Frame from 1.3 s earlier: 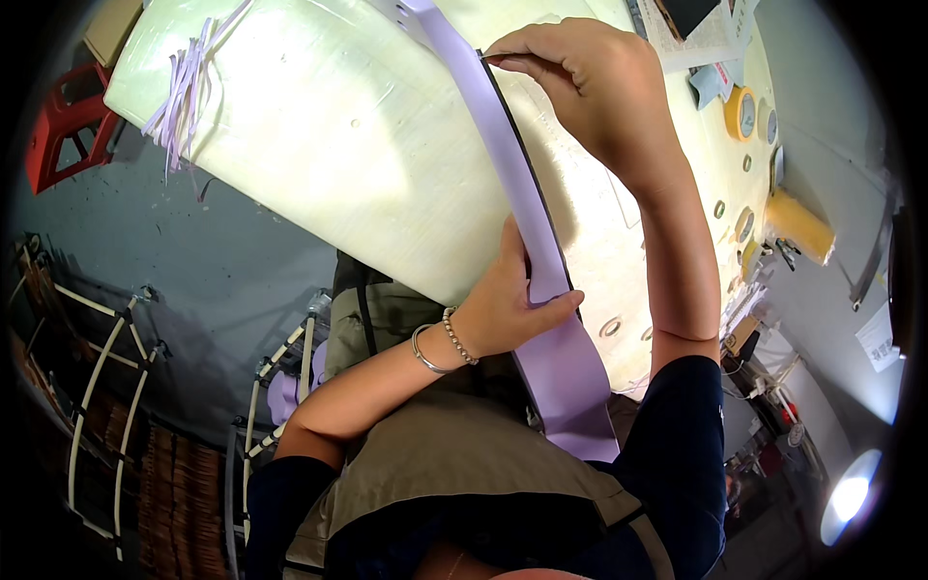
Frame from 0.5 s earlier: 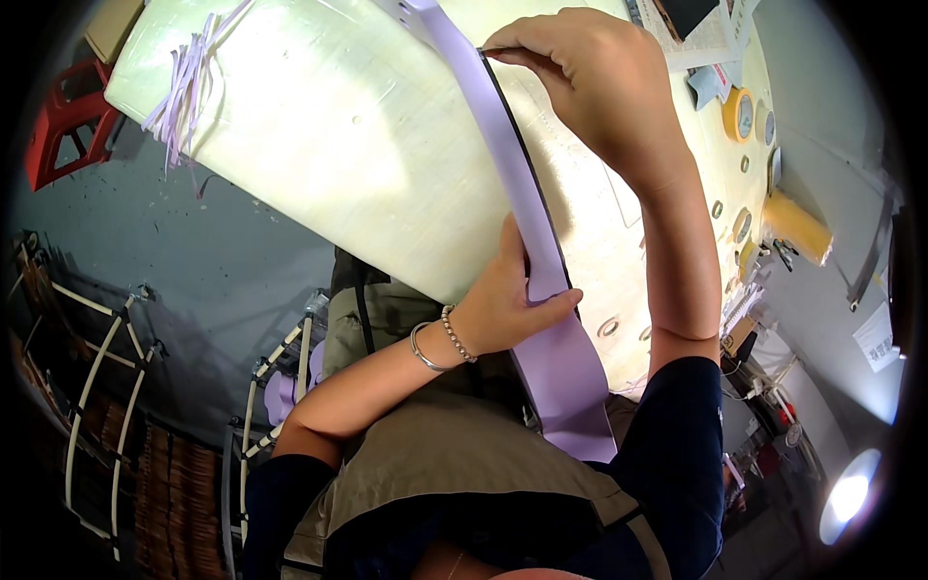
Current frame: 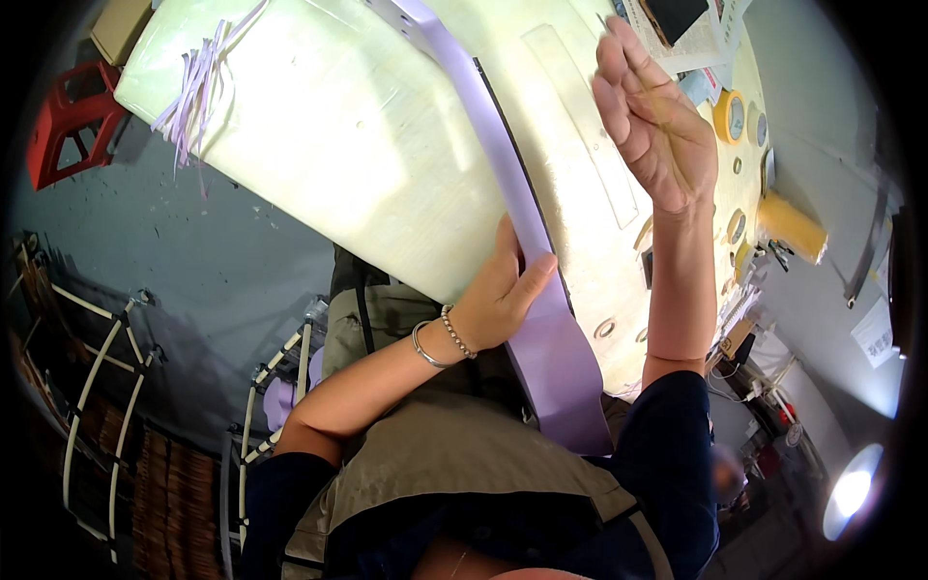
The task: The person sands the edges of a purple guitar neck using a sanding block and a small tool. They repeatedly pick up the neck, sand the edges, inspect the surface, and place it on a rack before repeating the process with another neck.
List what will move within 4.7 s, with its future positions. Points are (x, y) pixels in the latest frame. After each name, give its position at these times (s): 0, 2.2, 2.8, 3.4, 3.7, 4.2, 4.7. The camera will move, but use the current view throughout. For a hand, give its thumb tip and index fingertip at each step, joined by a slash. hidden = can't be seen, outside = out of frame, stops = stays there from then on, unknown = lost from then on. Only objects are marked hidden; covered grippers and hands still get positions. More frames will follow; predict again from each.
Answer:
purple ukulele with dark fretboard: (545, 302) (538, 306) (532, 302) (533, 312) (524, 300) stops
yellow-handled scraper blade: (645, 90) (618, 228) (621, 297) (641, 231) (603, 239) stops
dark sanding block with blue end: (648, 270) (648, 270) (648, 270) (648, 270) (668, 260) (628, 320) (614, 312)
left hand: (549, 261)/(522, 192) (508, 250)/(532, 194) (505, 241)/(507, 176) (551, 274)/(519, 183) (548, 262)/(501, 181) (511, 217)/(520, 180) (509, 213)/(518, 178)
right hand: (652, 68)/(597, 19) (572, 221)/(571, 215) (587, 283)/(587, 277) (612, 244)/(617, 224) (644, 263)/(685, 234) (609, 299)/(608, 255) (589, 282)/(595, 244)

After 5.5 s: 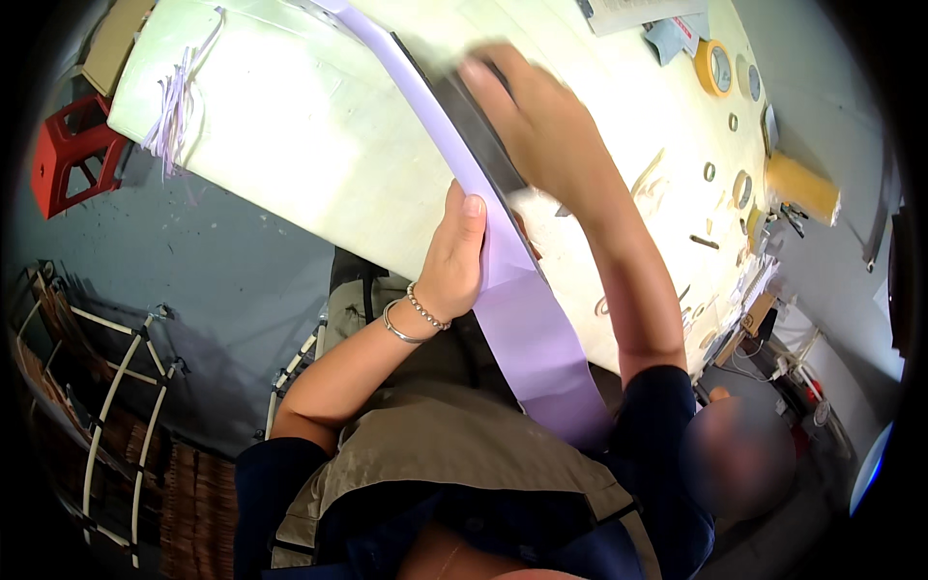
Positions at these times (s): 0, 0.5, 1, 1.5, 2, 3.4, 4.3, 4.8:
purple ukulele with dark fretboard: (503, 268) (512, 272) (793, 220) (476, 164) (515, 205) (526, 195) (521, 199) (511, 193)
yellow-handled scraper blade: (563, 210) (563, 210) (563, 210) (563, 210) (563, 210) (563, 210) (608, 166) (591, 162)
dark sanding block with blue end: (481, 128) (434, 21) (783, 214) (602, 309) (567, 305) (534, 182) (659, 244) (659, 244)
left hand: (473, 198)/(490, 161) (482, 199)/(480, 159) (843, 288)/(874, 252) (508, 180)/(527, 183) (575, 119)/(557, 67) (597, 82)/(537, 69) (590, 87)/(542, 77) (583, 81)/(542, 67)
right hand: (466, 71)/(472, 62) outside (828, 216)/(812, 178) (612, 292)/(613, 262) (561, 301)/(569, 271) (518, 153)/(541, 114) (582, 171)/(585, 171) (550, 175)/(546, 165)

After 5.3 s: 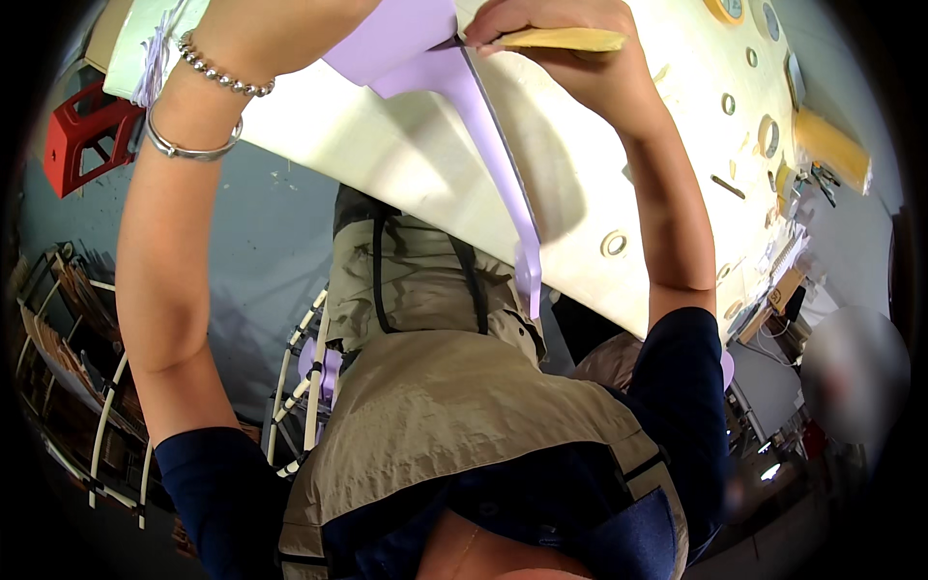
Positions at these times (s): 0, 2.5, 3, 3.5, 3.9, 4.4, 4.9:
purple ukulele with dark fretboard: (420, 55) hidden (517, 178) (499, 482) (448, 525) (407, 429) (387, 421)
yellow-handled scraper blade: (551, 39) (660, 201) (638, 142) stops
right hand: (498, 55)/(486, 43) (623, 197)/(621, 187) (457, 351)/(448, 312) outside/(509, 566) (430, 512)/(433, 499) (363, 343)/(356, 346) (332, 339)/(327, 345)

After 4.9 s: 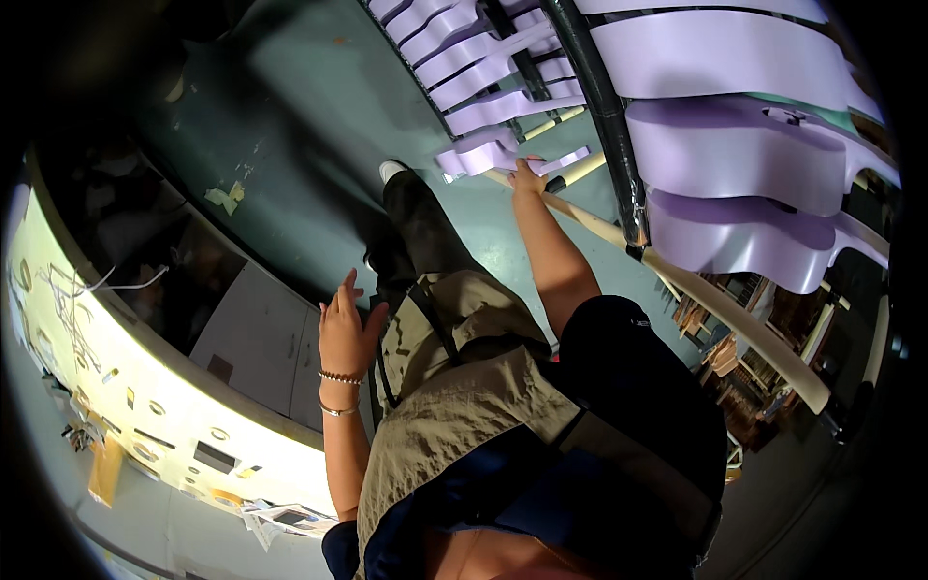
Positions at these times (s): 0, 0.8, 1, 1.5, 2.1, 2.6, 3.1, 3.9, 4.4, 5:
purple ukulele with dark fretboard: (505, 154) (519, 109) (493, 124) (493, 124) (493, 124) hidden hidden hidden hidden hidden
purple ukulele with taped fretboard: hidden hidden hidden (498, 118) (280, 467) (324, 518) (338, 514) (350, 528) (350, 534) (355, 525)
left hand: (382, 307)/(351, 272) (391, 275)/(366, 242) (395, 278)/(369, 246) (403, 262)/(375, 233) (276, 476)/(273, 459) (368, 569)/(356, 558) (375, 555)/(372, 545) (394, 549)/(386, 541) (396, 554)/(387, 548) (396, 556)/(380, 542)
right hand: (514, 159)/(527, 154) (554, 122)/(561, 119) (552, 110)/(559, 104) (505, 124)/(513, 118) (281, 529)/(213, 504) (201, 419)/(223, 408) (203, 424)/(236, 418) (216, 467)/(246, 452) (215, 472)/(243, 458) (233, 457)/(252, 440)

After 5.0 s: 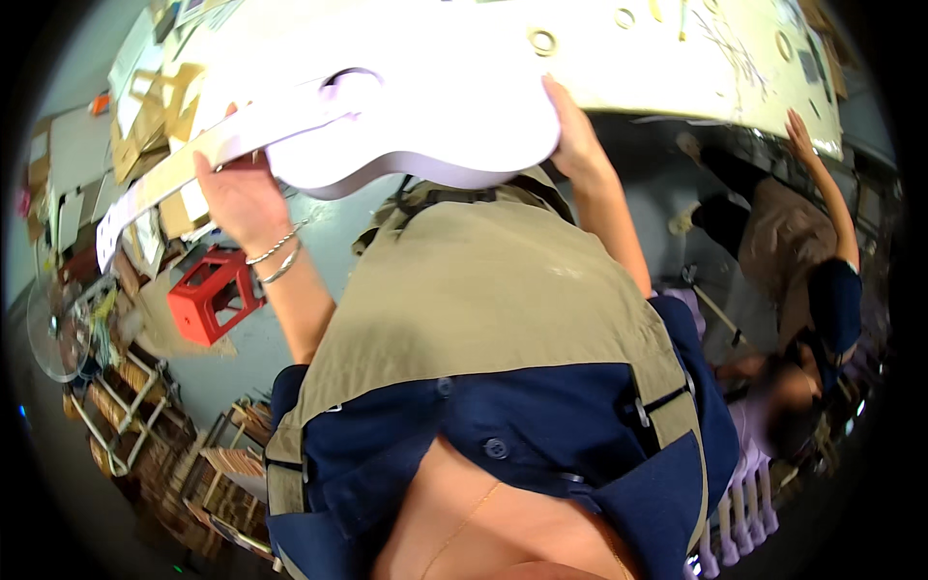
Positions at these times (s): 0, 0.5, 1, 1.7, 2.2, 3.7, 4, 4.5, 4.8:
purple ukulele with taped fretboard: (304, 116) (322, 107) (383, 96) (289, 163) (299, 177) (347, 55) (268, 103) (277, 136) (286, 135)
left hand: (196, 154)/(219, 116) (183, 160)/(161, 117) (177, 258)/(158, 118) (222, 237)/(237, 206) (299, 203)/(311, 185) (281, 39)/(258, 1) (170, 113)/(170, 85) (196, 181)/(213, 161) (196, 177)/(210, 152)
right hand: (551, 74)/(513, 78) (540, 111)/(531, 80) (500, 105)/(508, 68) (448, 164)/(456, 59) (399, 202)/(350, 134) (423, 107)/outside (502, 51)/(518, 14) (510, 63)/(463, 56) (534, 67)/(482, 60)

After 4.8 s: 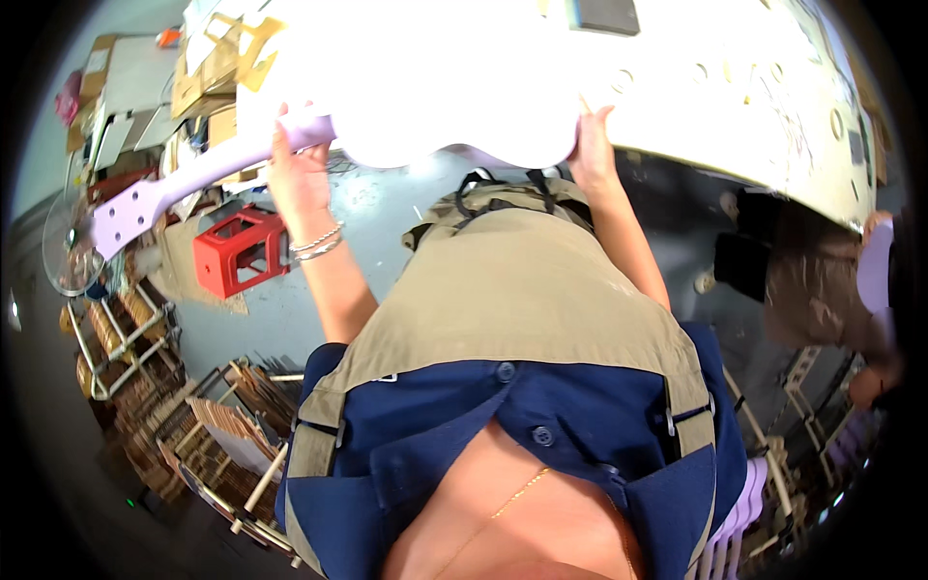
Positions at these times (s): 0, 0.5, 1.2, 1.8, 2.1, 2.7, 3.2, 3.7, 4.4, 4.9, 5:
purple ukulele with taped fretboard: (370, 109) (375, 113) (444, 85) (386, 81) (401, 78) (209, 175) (234, 119) (341, 43) outside outside outside
purple masking tape strip: hidden hidden hidden hidden hidden hidden hidden hidden (219, 124) (328, 93) hidden
left hand: (270, 126)/(287, 106) (285, 138)/(307, 94) (270, 123)/(283, 74) (208, 141)/(257, 69) (209, 142)/(265, 69) (169, 137)/(158, 127) (163, 90)/(143, 66) unknown
right hand: (613, 102)/(564, 84) (590, 144)/(594, 111) (632, 95)/(597, 77) (605, 109)/(571, 109) (591, 101)/(557, 106) (566, 72)/(506, 90) (331, 122)/(272, 54) (290, 58)/outside outside outside outside

